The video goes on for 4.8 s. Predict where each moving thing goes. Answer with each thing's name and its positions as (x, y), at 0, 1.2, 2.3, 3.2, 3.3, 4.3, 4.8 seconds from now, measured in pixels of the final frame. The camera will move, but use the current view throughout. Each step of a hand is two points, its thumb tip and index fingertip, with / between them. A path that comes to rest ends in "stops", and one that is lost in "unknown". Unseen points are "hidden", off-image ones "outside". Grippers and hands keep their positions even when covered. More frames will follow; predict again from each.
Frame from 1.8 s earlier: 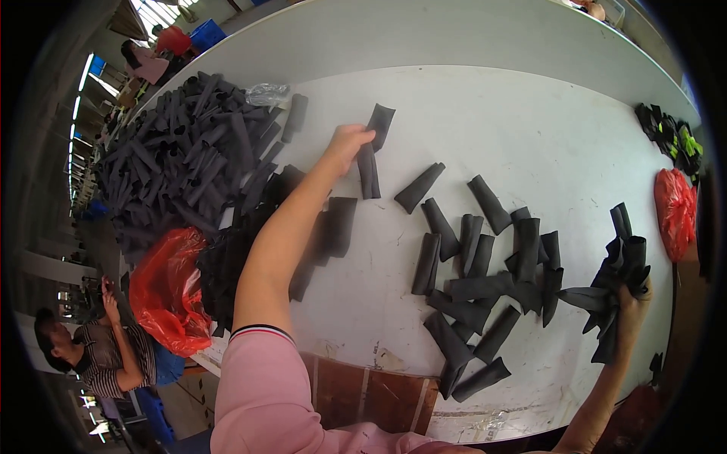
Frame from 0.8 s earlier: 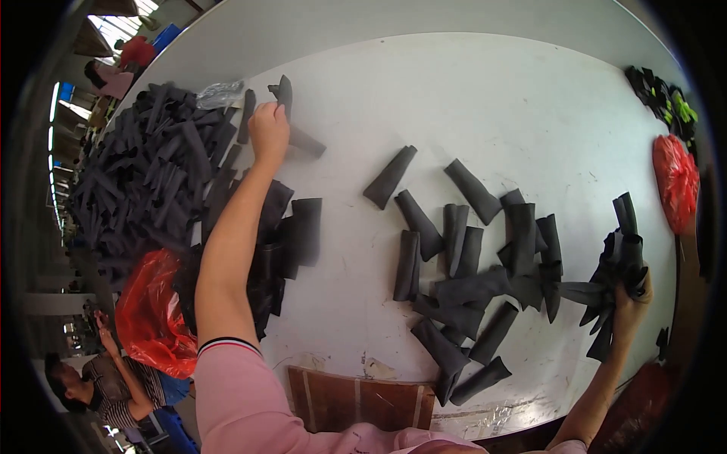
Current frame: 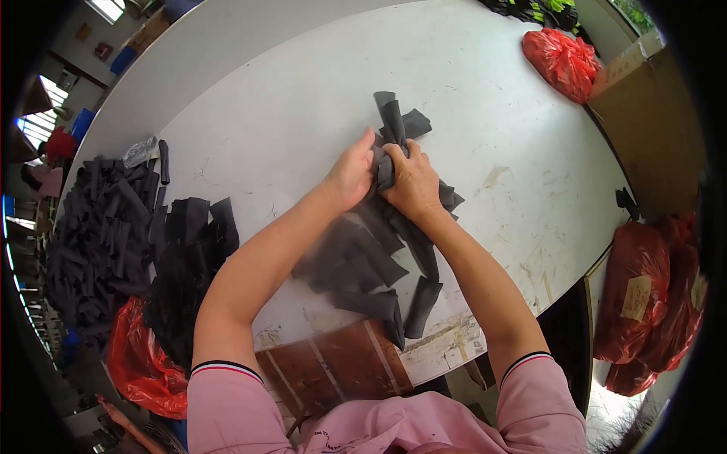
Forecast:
bunch of dark fabric tubes: (398, 142) (505, 332) hidden hidden hidden hidden hidden
group of dark fabric tubes: (373, 278) (400, 294) (400, 305) hidden hidden hidden hidden
left hand: (369, 126)/(403, 143) (387, 270)/(386, 255) (396, 293)/(405, 257) (322, 422)/(320, 388) (298, 418)/(295, 389) (180, 303)/(159, 293) (163, 298)/(161, 294)
right hand: (387, 193)/(386, 143) (508, 339)/(513, 328) (386, 284)/(390, 268) (478, 342)/(509, 325) (472, 343)/(500, 326) (452, 341)/(458, 337) (433, 374)/(432, 372)

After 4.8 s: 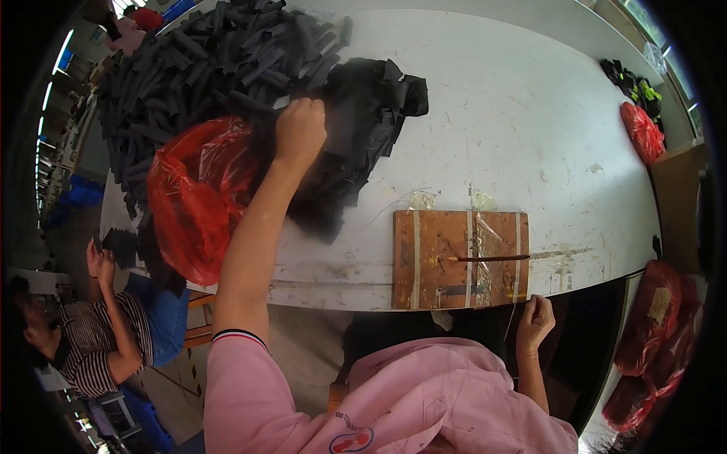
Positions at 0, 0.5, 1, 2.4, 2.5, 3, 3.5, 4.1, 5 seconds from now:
taped wooden board with upright stick: (461, 260) (465, 259) (462, 258) (479, 262) stops
stack of flat black fabric pieces: (318, 119) (390, 225) (380, 225) stops
black fabric sleeve: hidden hidden hidden hidden hidden hidden (453, 298) (454, 287) (480, 287)
left hand: (316, 114)/(317, 109) (403, 276)/(403, 244) (417, 262)/(411, 257) (385, 245)/(386, 242) (378, 250)/(380, 250) (422, 270)/(421, 270) (448, 303)/(447, 302) (445, 292)/(445, 275) (477, 289)/(472, 284)
right hand: (534, 299)/(533, 297) (511, 265)/(511, 262) (504, 264)/(507, 261) (515, 323)/(521, 323) (503, 323)/(511, 322) (481, 325)/(482, 326) (450, 315)/(459, 296) (462, 296)/(462, 293) (490, 288)/(492, 295)

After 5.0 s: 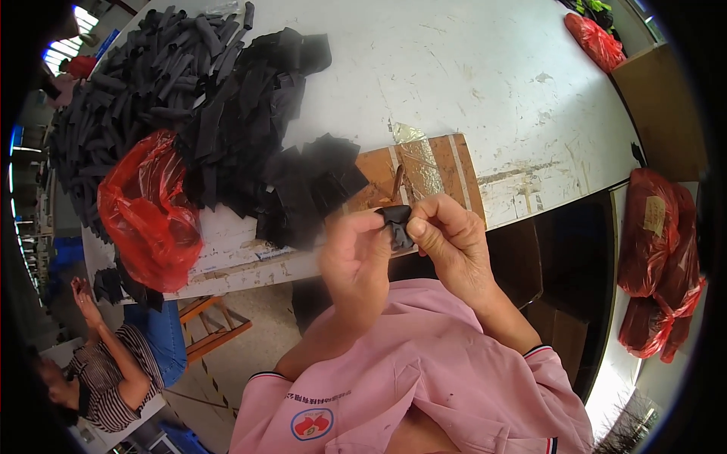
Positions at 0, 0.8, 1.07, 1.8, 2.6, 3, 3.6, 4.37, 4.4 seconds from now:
black fabric sleeve: (395, 225) (397, 194) (393, 183) (380, 179) (399, 180) (445, 116) hidden hidden hidden
black fabric sleeve: hidden hidden hidden hidden hidden hidden (297, 217) (371, 236) (373, 238)
left hand: (390, 227)/(383, 223) (373, 184)/(376, 141) (378, 188)/(385, 152) (370, 181)/(371, 168) (396, 175)/(398, 158) (307, 176)/(313, 170) (304, 229)/(302, 225) (365, 240)/(353, 225) (368, 243)/(356, 226)
right hand: (409, 223)/(416, 231) (401, 147)/(406, 178) (398, 173)/(404, 193) (398, 202)/(418, 180) (397, 197)/(418, 195) (430, 180)/(440, 186) (460, 259)/(458, 256) (385, 236)/(382, 231) (386, 237)/(383, 233)

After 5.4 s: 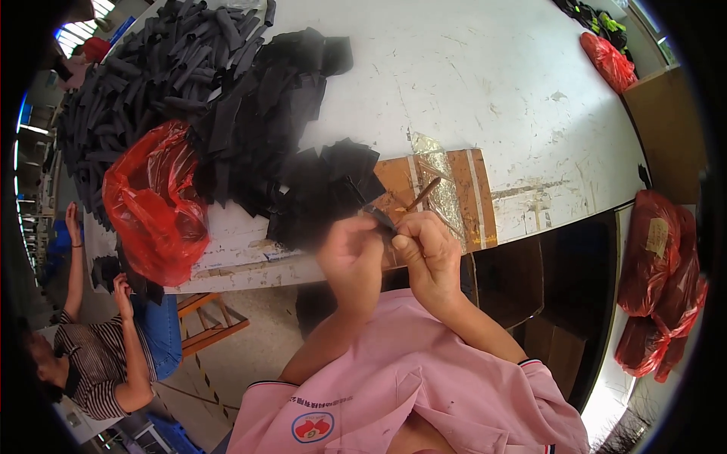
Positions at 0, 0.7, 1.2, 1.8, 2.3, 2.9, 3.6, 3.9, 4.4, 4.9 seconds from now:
black fabric sleeve: (381, 219) (419, 240) (407, 177) (401, 177) (419, 189) (428, 184) (436, 189) (427, 190) (404, 192) (413, 196)
left hand: (369, 231)/(368, 223) (405, 238)/(390, 179) (384, 179)/(406, 146) (372, 168)/(390, 146) (411, 194)/(403, 189) (419, 189)/(408, 187) (449, 199)/(443, 188) (442, 198)/(440, 185) (363, 176)/(381, 169) (404, 175)/(417, 168)
right hand: (398, 236)/(405, 236) (439, 219)/(435, 230) (425, 162)/(427, 185) (414, 166)/(417, 188) (431, 197)/(444, 177) (409, 209)/(433, 206) (414, 208)/(427, 205) (412, 212)/(421, 206) (403, 212)/(430, 211) (418, 220)/(422, 188)

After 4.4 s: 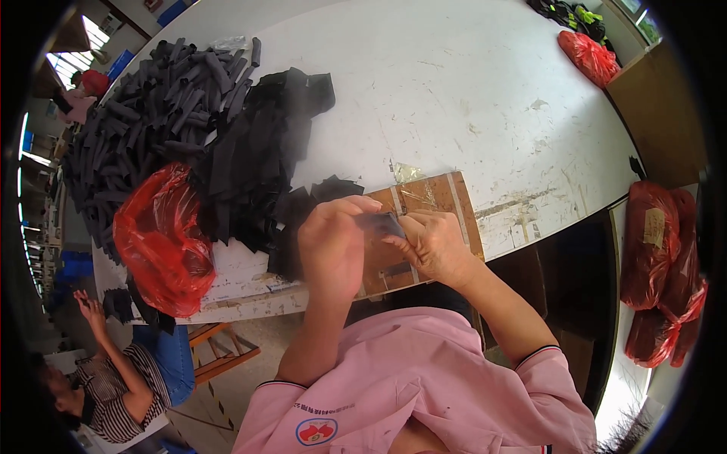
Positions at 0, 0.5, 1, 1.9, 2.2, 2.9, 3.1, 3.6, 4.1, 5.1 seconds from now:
black fabric sleeve: hidden hidden hidden (340, 203) (363, 243) (402, 308) (405, 307) (395, 299) (381, 254) (402, 267)
left hand: (337, 219)/(353, 210) (375, 213)/(383, 207) (393, 227)/(392, 212) (357, 226)/(356, 227) (343, 254)/(349, 251) (375, 280)/(381, 285) (382, 287)/(388, 287) (382, 301)/(383, 296) (374, 269)/(373, 267) (402, 282)/(400, 263)
right hand: (385, 242)/(411, 239) (395, 250)/(397, 221) (408, 235)/(408, 222) (475, 286)/(475, 281) (399, 292)/(402, 279) (400, 298)/(405, 296) (403, 296)/(407, 294) (395, 282)/(397, 271) (396, 272)/(397, 262) (404, 271)/(412, 268)

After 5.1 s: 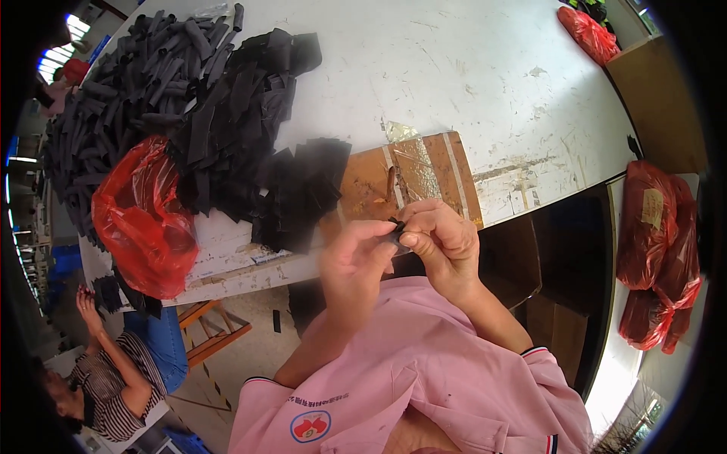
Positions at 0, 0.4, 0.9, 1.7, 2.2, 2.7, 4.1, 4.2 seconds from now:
black fabric sleeve: (398, 233) (387, 207) (370, 163) (405, 182) (367, 183) (362, 182) (565, 164) (546, 219)
left hand: (398, 249)/(395, 228) (356, 190)/(345, 157) (340, 149)/(351, 135) (377, 175)/(373, 141) (339, 181)/(356, 152) (350, 180)/(353, 171) (346, 155)/(321, 153) (345, 159)/(328, 155)
right hand: (401, 237)/(409, 233) (392, 191)/(404, 187) (385, 133)/(391, 162) (393, 138)/(394, 165) (376, 156)/(382, 180) (387, 197)/(407, 180) (552, 178)/(531, 218) (535, 226)/(520, 249)

